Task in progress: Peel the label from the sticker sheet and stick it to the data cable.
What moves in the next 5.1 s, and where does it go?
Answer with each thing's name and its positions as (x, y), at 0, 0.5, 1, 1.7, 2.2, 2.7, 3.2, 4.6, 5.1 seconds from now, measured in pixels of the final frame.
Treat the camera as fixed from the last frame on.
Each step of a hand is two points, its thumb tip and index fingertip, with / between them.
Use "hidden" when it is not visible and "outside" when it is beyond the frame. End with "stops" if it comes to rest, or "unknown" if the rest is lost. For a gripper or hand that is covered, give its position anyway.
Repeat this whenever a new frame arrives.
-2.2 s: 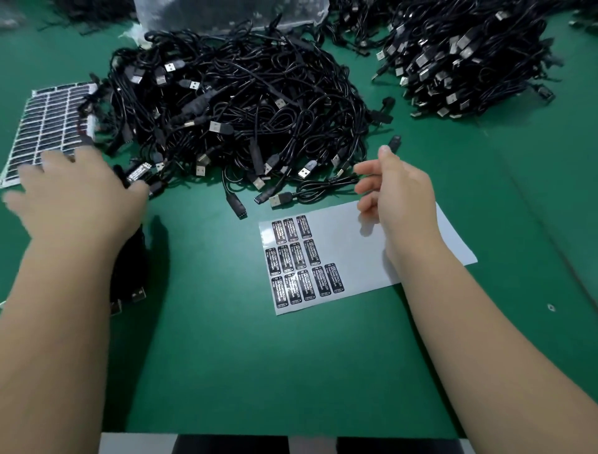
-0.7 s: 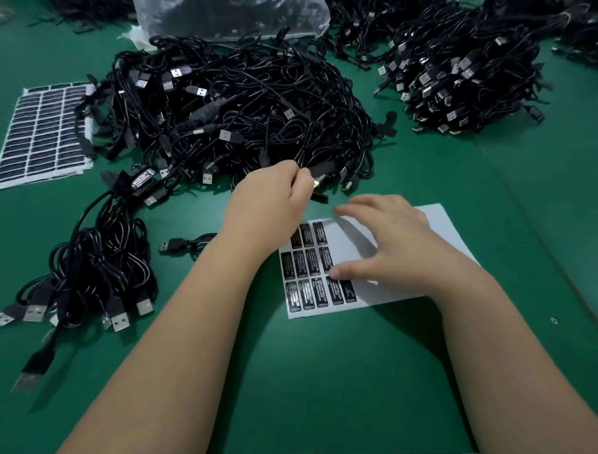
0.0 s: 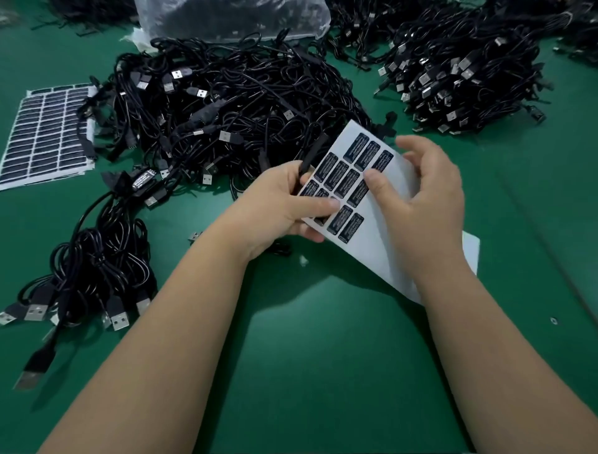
white sticker sheet with black labels: (383, 213) (370, 179) (372, 184) (375, 191) (378, 194) (384, 204) (364, 204) (349, 229) (349, 229)
coiled black USB cable: (276, 243) (284, 237) (285, 239) (285, 241) (286, 242) (286, 242) (216, 249) (297, 240) (294, 244)
small black printed label: (351, 227) (351, 227) (340, 206) (342, 207) (341, 210) (342, 215) (400, 158) (346, 169) (349, 190)
left hand: (340, 205)/(334, 183) (320, 180)/(333, 175) (323, 184)/(334, 179) (325, 185)/(334, 179) (324, 188)/(332, 181) (324, 197)/(335, 188) (301, 185)/(282, 179) (343, 174)/(303, 171) (345, 197)/(316, 180)
right hand: (370, 168)/(387, 143) (350, 188)/(349, 178) (349, 198)/(347, 193) (351, 201)/(347, 198) (350, 199)/(345, 198) (347, 202)/(341, 198) (407, 166)/(402, 168) (373, 175)/(349, 179) (354, 177)/(347, 186)

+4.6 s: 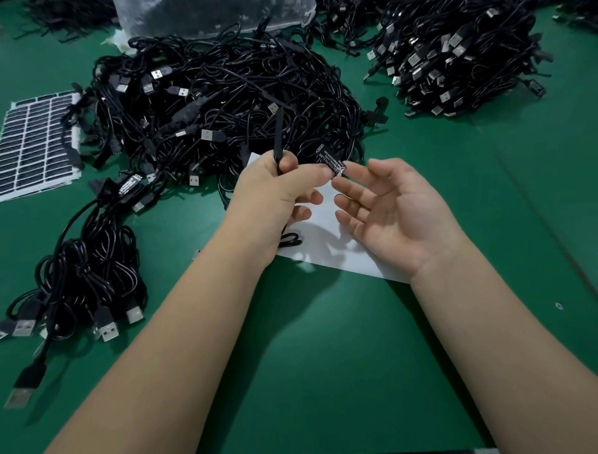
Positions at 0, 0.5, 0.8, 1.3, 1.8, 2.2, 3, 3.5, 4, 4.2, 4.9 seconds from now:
coiled black USB cable: (285, 238) (282, 242) (283, 245) (284, 243) (288, 245) (288, 245) (296, 246) (296, 247) (297, 246) (301, 248) (306, 252)
small black printed label: (330, 161) (335, 182) (338, 190) (373, 152) (375, 149) (368, 151) (348, 167) (348, 168) (350, 166) (346, 168) (347, 175)
left hand: (328, 167)/(287, 166) (332, 190)/(301, 175) (336, 199)/(308, 181) (308, 173)/(329, 188) (324, 170)/(341, 192) (322, 165)/(336, 180) (328, 184)/(339, 174) (330, 182)/(340, 173) (337, 172)/(344, 181) (334, 171)/(344, 182) (337, 180)/(346, 189)
right hand: (362, 165)/(336, 171) (341, 169)/(335, 178) (329, 185)/(336, 186) (373, 158)/(378, 151) (367, 156)/(379, 153) (364, 155)/(370, 156) (347, 165)/(351, 167) (347, 165)/(354, 167) (348, 165)/(355, 167) (346, 164)/(352, 167) (354, 159)/(353, 167)

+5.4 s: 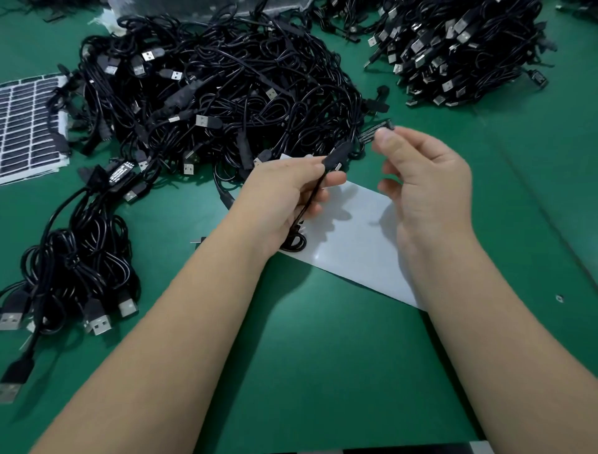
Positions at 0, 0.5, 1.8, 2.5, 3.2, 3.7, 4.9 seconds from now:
coiled black USB cable: (292, 238) (296, 240) (298, 242) (310, 246) (320, 244) (254, 239) (243, 219)
small black printed label: (375, 132) (344, 161) (345, 162) (348, 164) (353, 156) (358, 161) (364, 161)
left hand: (320, 168)/(333, 162) (327, 172)/(342, 166) (336, 163)/(347, 180) (342, 170)/(360, 185) (339, 165)/(359, 175) (341, 168)/(361, 173) (331, 175)/(331, 173)
right hand: (374, 133)/(382, 136) (346, 153)/(355, 153) (348, 153)/(350, 157) (352, 149)/(355, 156) (378, 148)/(393, 145) (372, 145)/(361, 152) (375, 150)/(361, 153)

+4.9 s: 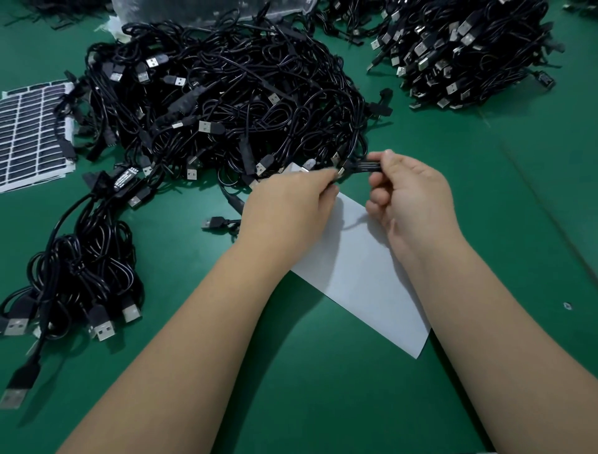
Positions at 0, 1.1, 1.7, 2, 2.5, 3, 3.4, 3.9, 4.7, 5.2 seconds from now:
white sticker sheet with black labels: (360, 257) (353, 255) (319, 233) (319, 297) (322, 291) (338, 298) (334, 295) (333, 293) (335, 272) (327, 278)
coiled black USB cable: (245, 227) (54, 266) (39, 269) stops
small black printed label: hidden (321, 173) (321, 173) (321, 173) (321, 173) (331, 177) (333, 178) (337, 177) (381, 135) (330, 230)
left hand: (334, 181)/(334, 178) (140, 194)/(105, 165) (271, 153)/(263, 139) (283, 201)/(306, 179) (281, 186)/(311, 180) (299, 199)/(328, 176) (300, 196)/(331, 166) (302, 194)/(332, 176) (277, 191)/(293, 178) (260, 219)/(279, 186)
right hand: (378, 154)/(364, 158) (349, 170)/(337, 165) (345, 170)/(348, 165) (343, 171)/(330, 150) (336, 176)/(330, 159) (345, 176)/(330, 165) (342, 176)/(332, 166) (347, 176)/(347, 181) (388, 144)/(395, 147) (346, 236)/(331, 215)

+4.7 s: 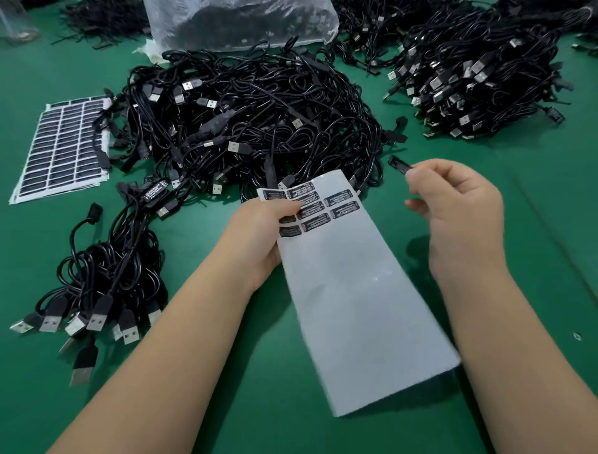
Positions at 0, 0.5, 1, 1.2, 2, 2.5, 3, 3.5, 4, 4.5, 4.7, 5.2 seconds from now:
white sticker sheet with black labels: (350, 290) (342, 295) (383, 291) (377, 285) stops
small black printed label: (400, 166) (350, 250) (377, 188) (364, 198) (378, 201) (392, 192) (347, 194) (336, 210) stops
coiled black USB cable: hidden hidden (301, 198) (301, 198) (309, 179) (314, 239) (283, 284) (275, 296) (278, 295) (281, 295) (283, 295) (287, 304)
left hand: (297, 209)/(312, 198) (279, 235)/(298, 205) (378, 296)/(357, 236) (353, 249)/(346, 228) (276, 163)/(292, 193) (258, 153)/(274, 171) (314, 203)/(329, 200) (323, 227)/(328, 203) (325, 224)/(331, 202) (329, 223)/(335, 201) (329, 222)/(337, 202) (336, 218)/(341, 198)
right hand: (405, 173)/(412, 176) (364, 256)/(349, 236) (383, 190)/(387, 176) (372, 200)/(373, 187) (386, 196)/(382, 183) (395, 198)/(395, 178) (349, 198)/(349, 192) (342, 204)/(338, 203) (340, 206)/(336, 206) (338, 206)/(336, 207) (337, 208)/(336, 208) (339, 203)/(350, 193)

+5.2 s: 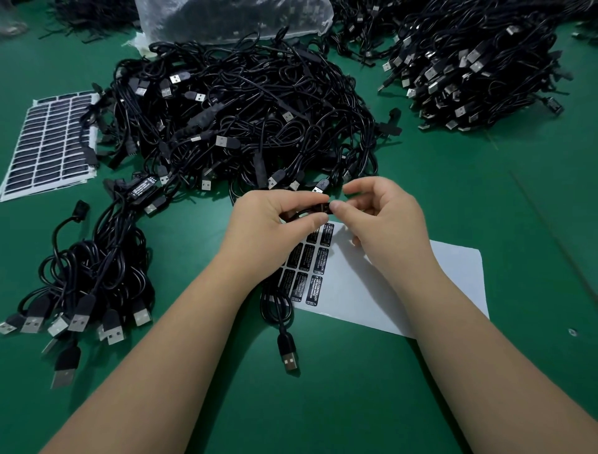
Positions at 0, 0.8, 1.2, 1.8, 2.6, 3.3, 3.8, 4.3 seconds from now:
small black printed label: (324, 208) (334, 195) (329, 199) (334, 186) (335, 181) (341, 174) stops
left hand: (327, 213)/(331, 193) (325, 206)/(329, 181) (325, 207)/(327, 184) (328, 204)/(323, 184) (339, 204)/(320, 194) (349, 203)/(322, 199) stops
right hand: (330, 198)/(341, 188) (350, 184)/(339, 186) (342, 192)/(338, 187) (364, 184)/(352, 162) (347, 179)/(352, 160) (352, 169)/(356, 148) (353, 168)/(357, 149) (354, 169)/(360, 153)

